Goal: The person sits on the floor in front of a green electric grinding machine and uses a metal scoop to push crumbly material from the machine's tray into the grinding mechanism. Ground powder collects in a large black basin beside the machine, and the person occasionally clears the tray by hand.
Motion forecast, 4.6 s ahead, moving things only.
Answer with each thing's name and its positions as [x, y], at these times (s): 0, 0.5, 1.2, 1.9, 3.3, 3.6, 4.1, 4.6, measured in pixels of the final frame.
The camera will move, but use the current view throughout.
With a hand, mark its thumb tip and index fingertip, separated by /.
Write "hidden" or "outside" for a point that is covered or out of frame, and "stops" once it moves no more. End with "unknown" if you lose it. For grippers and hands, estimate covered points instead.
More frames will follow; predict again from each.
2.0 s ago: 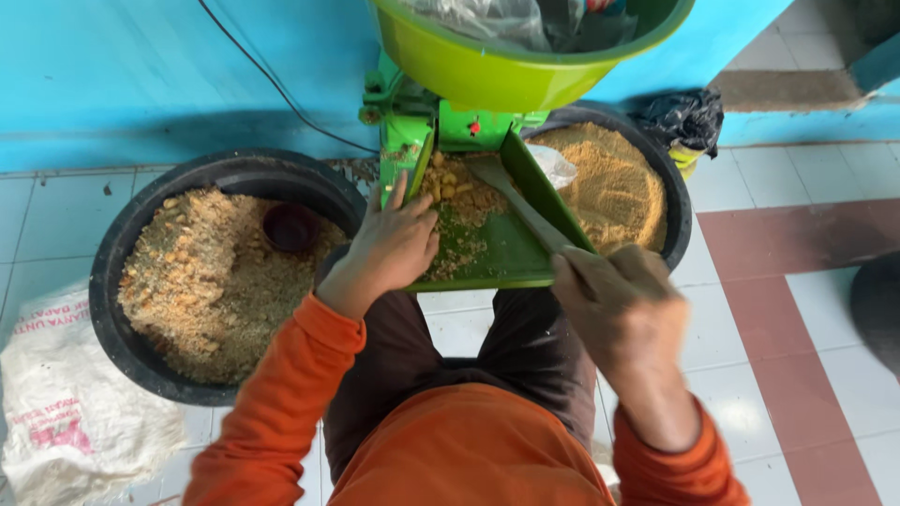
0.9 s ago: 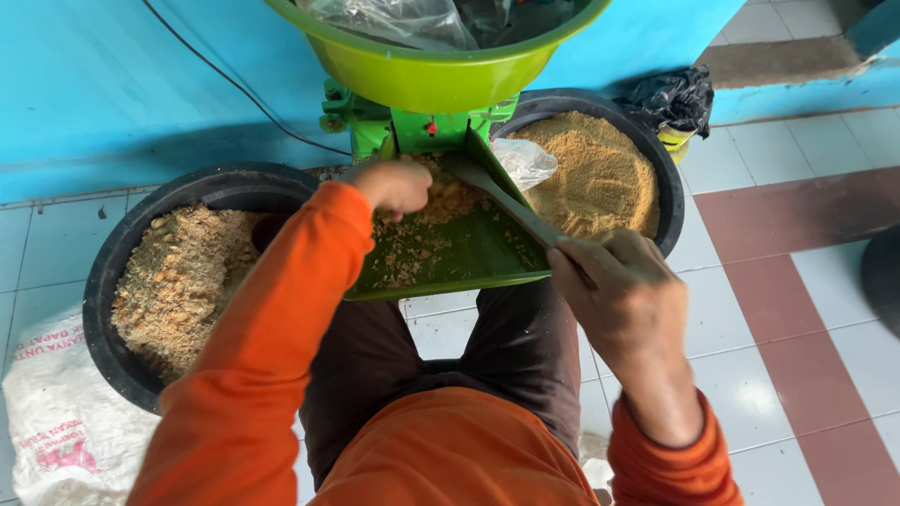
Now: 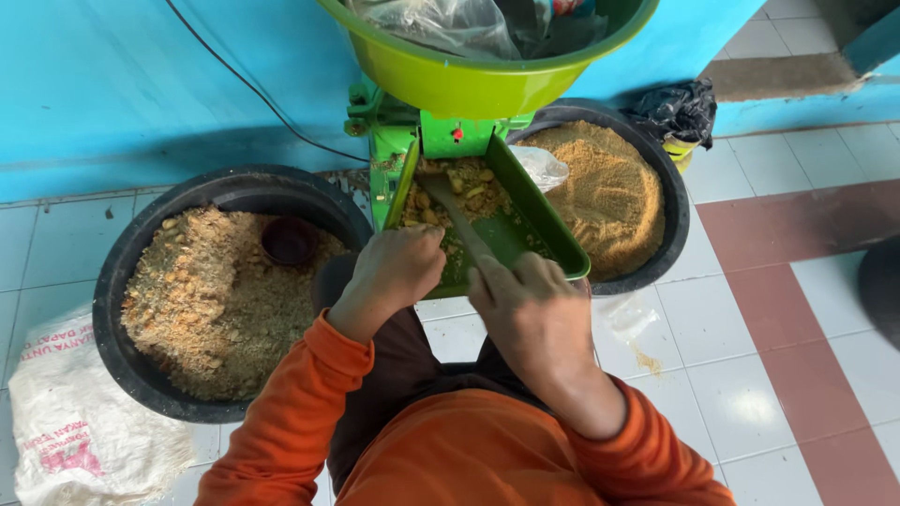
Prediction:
long-handled flat scoop: [465, 229] [578, 251] [509, 214] [494, 229] [475, 229] [479, 210] [478, 213] [557, 257]
left hand: [435, 253]/[429, 246] [446, 263]/[440, 256] [420, 260]/[413, 263] [413, 243]/[421, 232] [404, 240]/[420, 221] [407, 243]/[421, 219] [413, 244]/[425, 222] [411, 254]/[404, 258]
right hand: [484, 269]/[488, 257] [641, 299]/[650, 288] [535, 244]/[542, 246] [537, 284]/[544, 276] [501, 264]/[506, 254] [504, 235]/[509, 236] [495, 242]/[499, 233] [635, 301]/[639, 283]

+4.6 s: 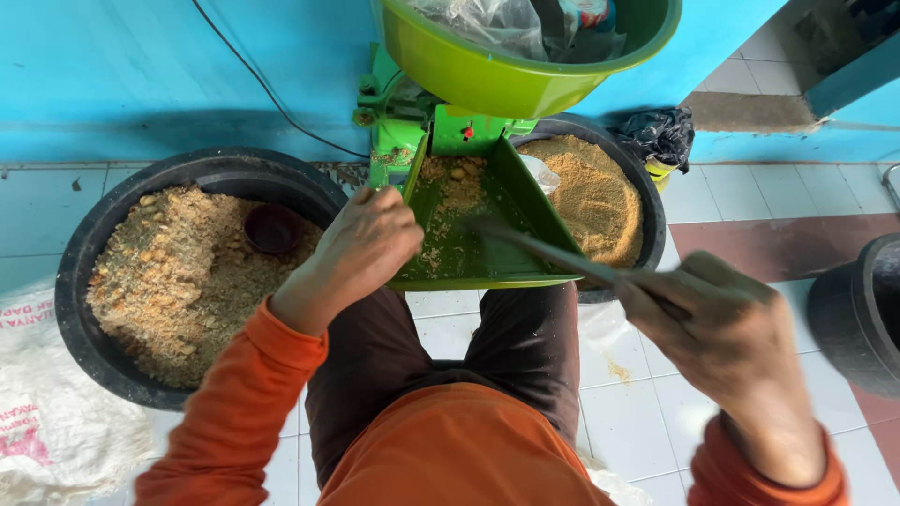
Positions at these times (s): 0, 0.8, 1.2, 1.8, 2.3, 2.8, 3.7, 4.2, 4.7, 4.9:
long-handled flat scoop: [560, 257] [618, 240] [622, 248] [570, 287] [505, 246] [488, 205] [510, 219] [490, 205] [514, 203] [506, 194]
left hand: [412, 247]/[404, 250] [518, 290]/[546, 285] [485, 253]/[505, 234] [413, 207]/[414, 211] [426, 244]/[433, 231] [444, 249]/[446, 232] [449, 241]/[445, 229] stops
right hand: [632, 303]/[637, 286] [746, 287]/[752, 275] [763, 311]/[762, 295] [673, 315]/[672, 301] [546, 278]/[555, 271] [505, 242]/[510, 231] [549, 255]/[555, 248] [518, 238]/[523, 230] [545, 240]/[551, 229] [523, 223]/[529, 213]

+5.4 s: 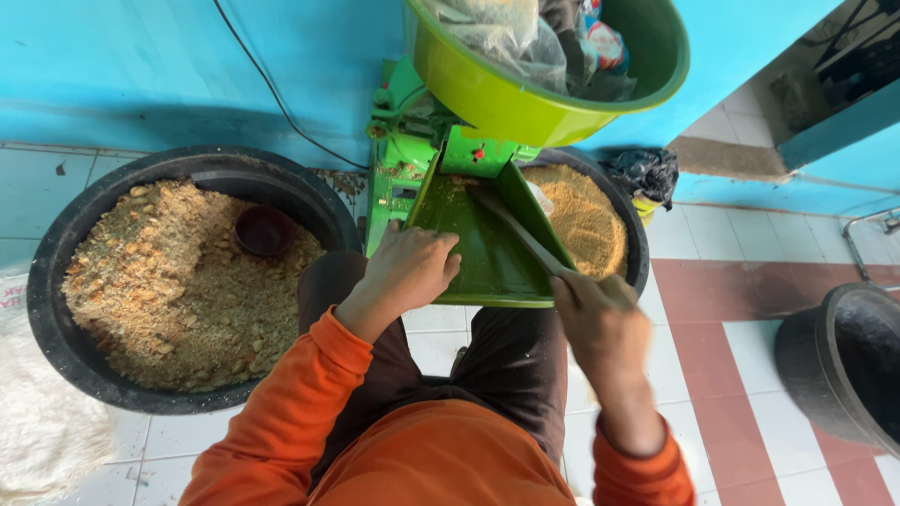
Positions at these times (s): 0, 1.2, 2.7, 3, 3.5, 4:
long-handled flat scoop: [525, 235] [505, 225] [513, 218] [524, 227] [504, 215] [545, 276]
left hand: [454, 259]/[449, 249] [451, 260]/[444, 254] [450, 259]/[446, 249] [448, 261]/[443, 253] [447, 263]/[445, 252] [444, 261]/[435, 266]
right hand: [558, 280]/[566, 276] [527, 260]/[535, 252] [529, 246]/[535, 237] [558, 271]/[565, 263] [514, 238]/[522, 235] [589, 325]/[596, 310]

